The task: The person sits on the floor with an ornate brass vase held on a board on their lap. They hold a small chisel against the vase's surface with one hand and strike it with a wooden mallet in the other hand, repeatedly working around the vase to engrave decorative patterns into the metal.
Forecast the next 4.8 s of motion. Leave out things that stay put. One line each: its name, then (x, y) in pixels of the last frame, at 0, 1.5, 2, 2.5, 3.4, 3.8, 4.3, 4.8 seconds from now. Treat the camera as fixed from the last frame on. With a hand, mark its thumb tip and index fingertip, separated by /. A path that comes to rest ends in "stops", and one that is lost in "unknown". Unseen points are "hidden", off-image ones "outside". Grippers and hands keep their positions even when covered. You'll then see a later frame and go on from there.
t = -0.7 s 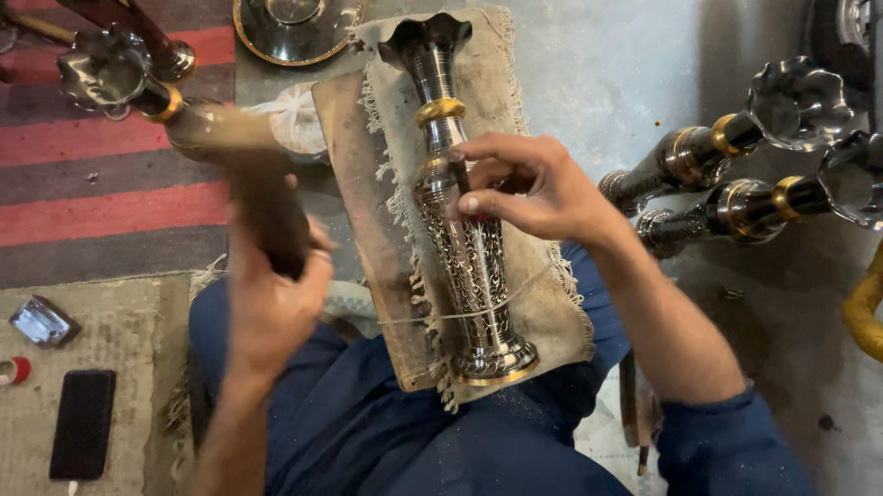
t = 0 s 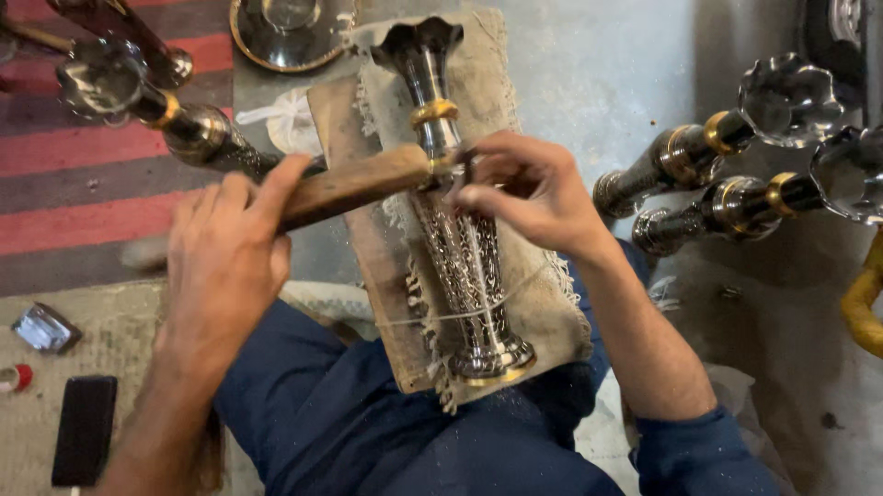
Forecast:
wooden mallet stick: (297, 204) (292, 258) (310, 256) (263, 244) (301, 266) (240, 259) (314, 248) (288, 273)
small metal chisel: (462, 176) (403, 203) (401, 204) (398, 202) (406, 206) (415, 199) (421, 203) (494, 161)
left hand: (274, 233)/(298, 157) (323, 303)/(260, 247) (309, 302)/(273, 234) (306, 291)/(233, 235) (300, 296)/(271, 236) (329, 300)/(262, 238) (306, 286)/(284, 214) (313, 312)/(289, 282)
right hand: (468, 195)/(456, 151) (429, 224)/(391, 187) (422, 228)/(389, 191) (420, 229)/(389, 191) (428, 228)/(389, 195) (434, 222)/(400, 183) (440, 221)/(412, 189) (485, 173)/(501, 131)

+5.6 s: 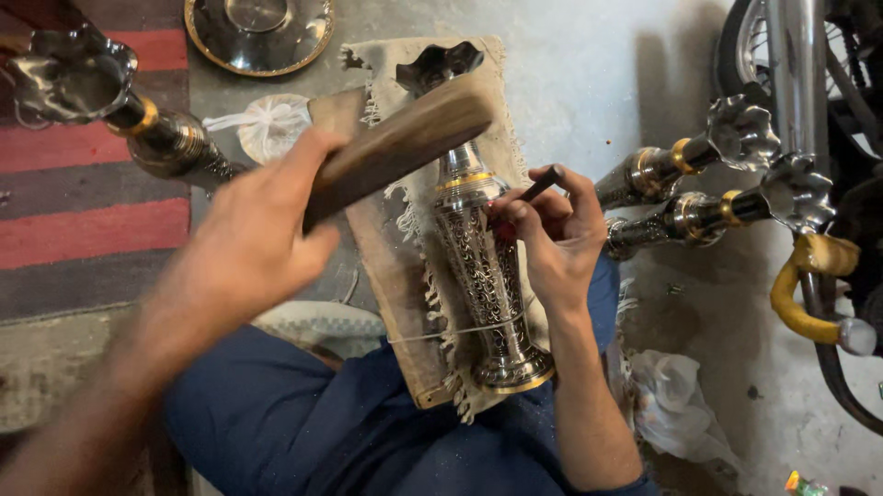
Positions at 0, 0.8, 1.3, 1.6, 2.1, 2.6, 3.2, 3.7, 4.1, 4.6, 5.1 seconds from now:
wooden mallet stick: (352, 168) (432, 110) (382, 101) (450, 101) (389, 84) (450, 80) (508, 75) (379, 108) (346, 350) (319, 398) (334, 361)
small metal chisel: (528, 193) (536, 194) (537, 192) (537, 192) (536, 189) (539, 187) (555, 184) (592, 173) (616, 266) (614, 299) (569, 230)
left hand: (333, 225)/(338, 143) (386, 146)/(461, 66) (402, 113)/(477, 70) (401, 144)/(478, 55) (398, 92)/(489, 43) (402, 115)/(488, 30) (447, 129)/(544, 8) (337, 163)/(399, 65) (341, 385)/(354, 324) (504, 414)/(548, 387) (394, 365)/(394, 310)
right hand: (516, 204)/(539, 172) (521, 206)/(549, 173) (520, 207)/(546, 171) (520, 206)/(544, 171) (521, 204)/(539, 170) (522, 204)/(537, 169) (539, 198)/(557, 164) (586, 183)/(596, 158) (612, 274)/(621, 251) (613, 304)/(634, 283) (560, 245)/(588, 205)

